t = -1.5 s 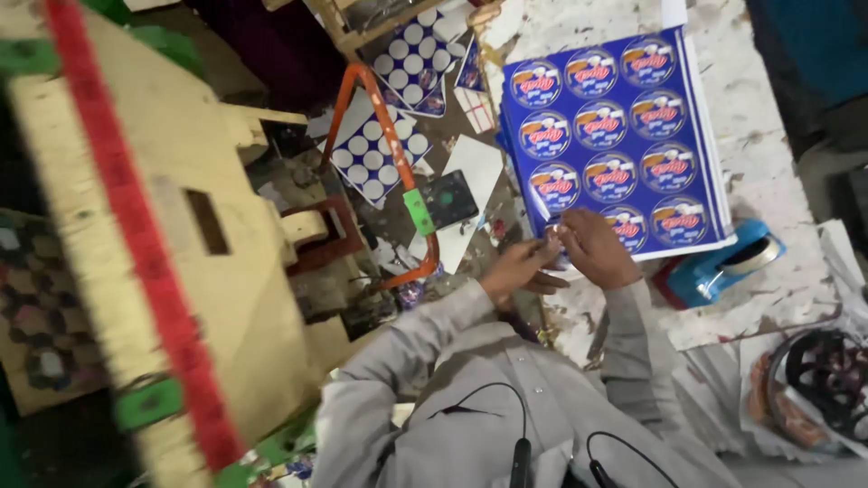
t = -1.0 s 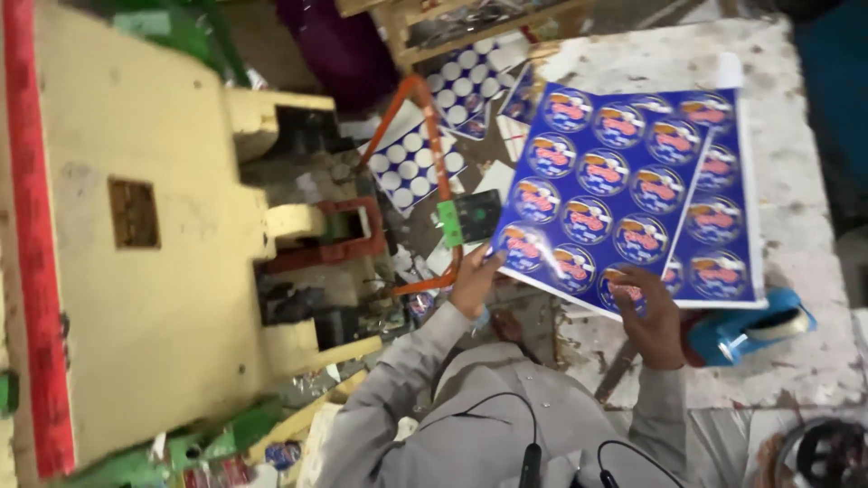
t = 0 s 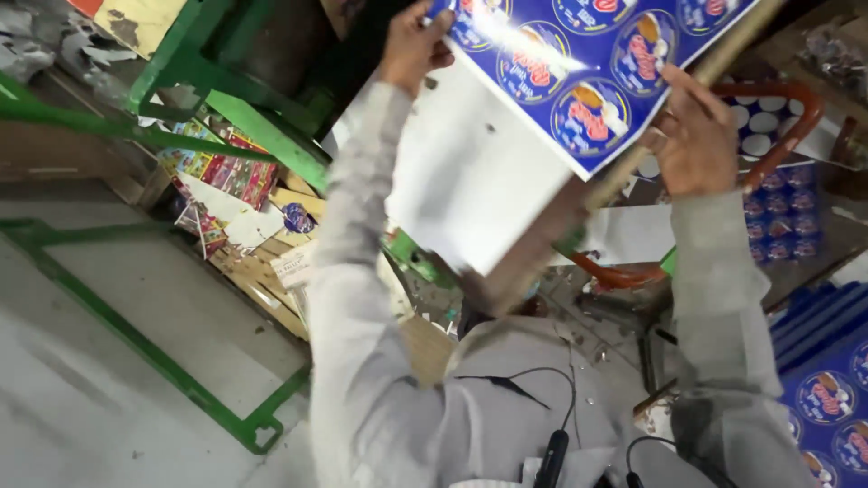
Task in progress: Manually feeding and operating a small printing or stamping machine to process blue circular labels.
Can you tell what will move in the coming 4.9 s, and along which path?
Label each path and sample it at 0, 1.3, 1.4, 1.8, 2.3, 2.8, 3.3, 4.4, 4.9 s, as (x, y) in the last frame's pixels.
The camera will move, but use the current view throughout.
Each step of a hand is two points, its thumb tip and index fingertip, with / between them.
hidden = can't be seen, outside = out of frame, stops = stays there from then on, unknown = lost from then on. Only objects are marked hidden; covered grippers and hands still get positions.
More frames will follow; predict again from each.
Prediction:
blue label sheet: (590, 47) hidden hidden hidden (551, 81) hidden hidden hidden hidden
blue label sheet: (830, 413) outside outside outside (780, 219) (570, 87) (485, 28) hidden hidden
blue label sheet: hidden hidden hidden (855, 451) (855, 451) (855, 451) (855, 451) (748, 242) (589, 130)
left hand: (450, 14)/(452, 12) (797, 376)/(793, 381) (813, 425)/(801, 415) (806, 324)/(813, 314) (614, 224)/(624, 196) (477, 94)/(463, 86) (439, 93)/(441, 69) (711, 183)/(714, 168) (533, 77)/(534, 67)
right hand: (691, 92)/(672, 68) (830, 415)/(839, 432) (849, 419)/(853, 428) (853, 446)/(866, 443) (834, 305)/outside (671, 113)/(687, 89) (764, 386)/(806, 397) unknown

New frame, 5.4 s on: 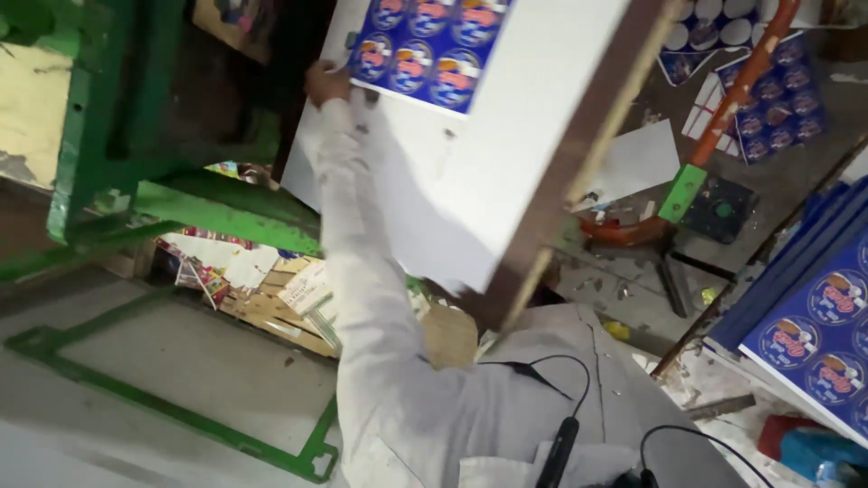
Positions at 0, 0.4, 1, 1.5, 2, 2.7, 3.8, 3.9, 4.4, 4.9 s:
blue label sheet: (427, 41) hidden hidden hidden outside hidden hidden hidden hidden hidden
blue label sheet: (821, 339) (821, 339) outside (767, 245) (483, 6) hidden hidden hidden outside hidden
blue label sheet: hidden hidden outside outside outside outside (750, 223) (726, 174) (525, 2) (439, 1)
left hand: (347, 68)/(331, 62) (433, 101)/(440, 79) (791, 322)/(796, 316) (673, 253)/(691, 220) (381, 64)/(370, 59) (400, 175)/(405, 158) (700, 283)/(719, 254) (626, 252)/(638, 221) (413, 74)/(404, 71) (347, 88)/(335, 72)

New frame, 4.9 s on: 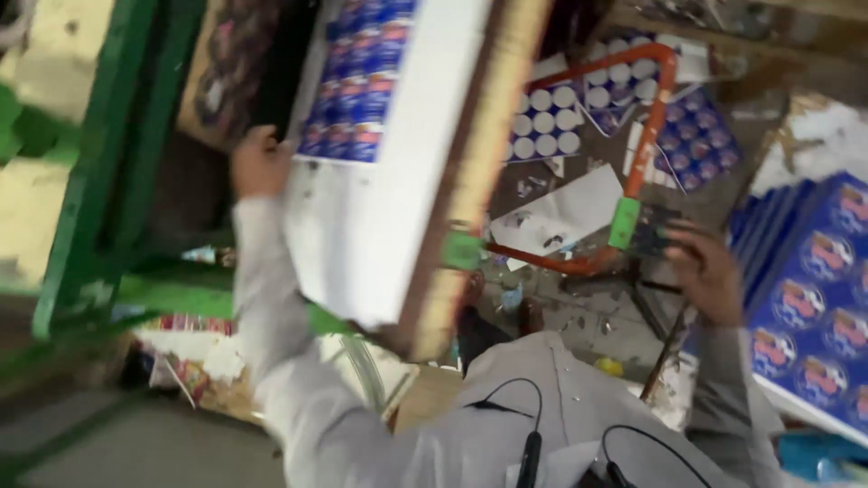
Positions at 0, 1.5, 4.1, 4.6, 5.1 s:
blue label sheet: (818, 305) (614, 110) (802, 200) hidden hidden
left hand: (290, 150)/(277, 138) (495, 205)/(501, 180) outside outside (800, 254)/(812, 237)
right hand: (668, 253)/(674, 239) (676, 215)/(671, 185) unknown

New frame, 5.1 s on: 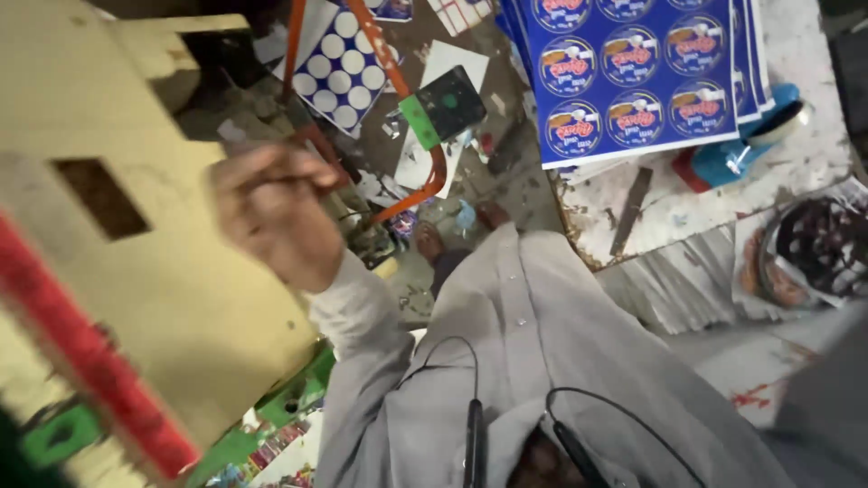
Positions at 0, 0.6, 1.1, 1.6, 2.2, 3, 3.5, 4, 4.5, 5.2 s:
blue label sheet: (631, 57) (648, 51) (366, 126) (132, 235) (47, 277) hidden hidden hidden hidden hidden
blue label sheet: hidden hidden (573, 62) (573, 62) (573, 62) outside (292, 148) (177, 199) (138, 242) hidden
blue label sheet: hidden hidden hidden hidden hidden hidden (596, 40) (596, 40) (596, 40) outside
left hand: (269, 190)/(280, 161) (575, 164)/(584, 156) (320, 242)/(325, 224) (167, 260)/(156, 267) (113, 340)/(93, 333) (588, 107)/(577, 74) (290, 261)/(285, 236) (178, 238)/(169, 248) (122, 300)/(105, 298) (588, 91)/(592, 88)

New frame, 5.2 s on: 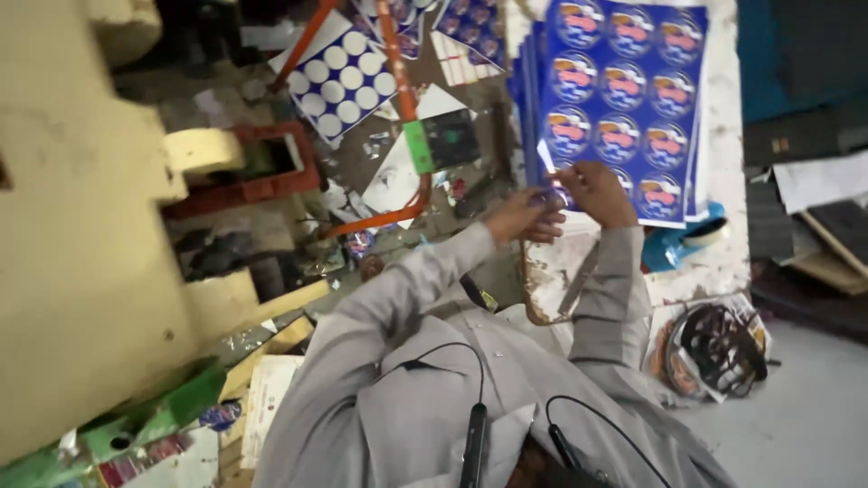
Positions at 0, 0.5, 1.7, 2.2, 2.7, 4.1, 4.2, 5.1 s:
blue label sheet: (621, 111) (504, 172) (20, 238) hidden hidden hidden hidden hidden
blue label sheet: hidden (646, 128) (646, 128) (641, 145) (618, 159) outside stops
blue label sheet: hidden hidden hidden hidden (684, 121) (684, 121) (684, 121) (610, 156)
left hand: (554, 199)/(557, 196) (432, 235)/(440, 204) outside (395, 216)/(407, 201) (558, 212)/(560, 177) outside outside (564, 198)/(561, 162)
right hand: (568, 173)/(578, 180) (577, 213)/(584, 195) (466, 168)/(475, 142) (568, 206)/(586, 203) (654, 217)/(661, 205) (470, 177)/(482, 159) (543, 182)/(571, 169) (659, 200)/(673, 178)

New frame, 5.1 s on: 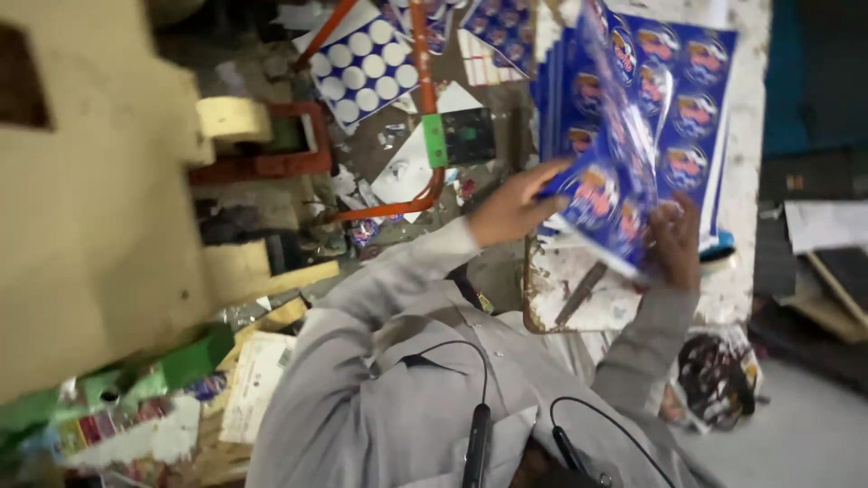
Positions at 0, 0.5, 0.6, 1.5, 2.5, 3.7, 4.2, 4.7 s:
blue label sheet: (610, 163) (241, 131) (179, 132) outside hidden hidden hidden hidden
blue label sheet: (685, 122) (685, 122) (685, 122) (685, 122) (559, 188) (116, 131) hidden hidden
blue label sheet: hidden hidden hidden hidden (634, 181) (634, 181) (675, 185) (613, 167)
left hand: (562, 193)/(564, 156) (109, 223)/(107, 199) (52, 176)/(54, 169) outside (474, 248)/(486, 211) (51, 196)/(26, 191) (347, 216)/(361, 203) (562, 229)/(568, 195)
right hand: (652, 211)/(669, 191) (366, 152)/(350, 119) (287, 114)/(263, 83) (547, 195)/(577, 185) (604, 239)/(611, 214) (485, 188)/(491, 172) (591, 230)/(608, 225) (644, 220)/(658, 208)

